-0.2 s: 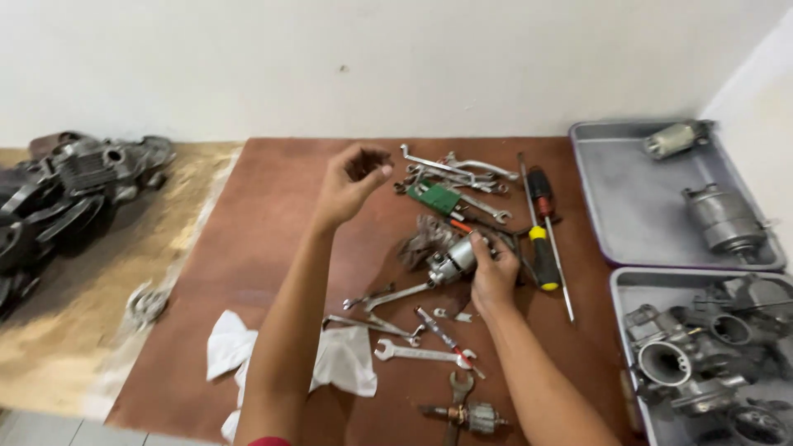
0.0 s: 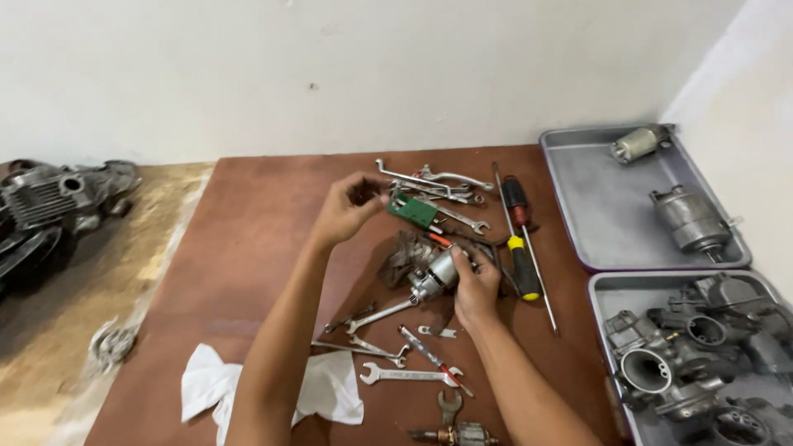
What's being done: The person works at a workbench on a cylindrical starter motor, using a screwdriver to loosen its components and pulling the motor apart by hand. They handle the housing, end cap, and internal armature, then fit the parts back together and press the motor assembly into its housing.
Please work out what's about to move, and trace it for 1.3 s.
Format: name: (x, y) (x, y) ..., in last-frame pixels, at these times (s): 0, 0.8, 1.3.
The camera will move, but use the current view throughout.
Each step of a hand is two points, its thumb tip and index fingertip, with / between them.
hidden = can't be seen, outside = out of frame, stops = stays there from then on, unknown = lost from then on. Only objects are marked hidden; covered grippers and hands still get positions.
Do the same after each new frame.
silver cylindrical starter motor: (439, 274) (422, 236) (410, 218)
left hand: (391, 201)/(390, 185) (378, 199)/(400, 210) (387, 218)/(398, 214)
right hand: (452, 247)/(457, 243) (440, 204)/(442, 206) (410, 193)/(420, 188)

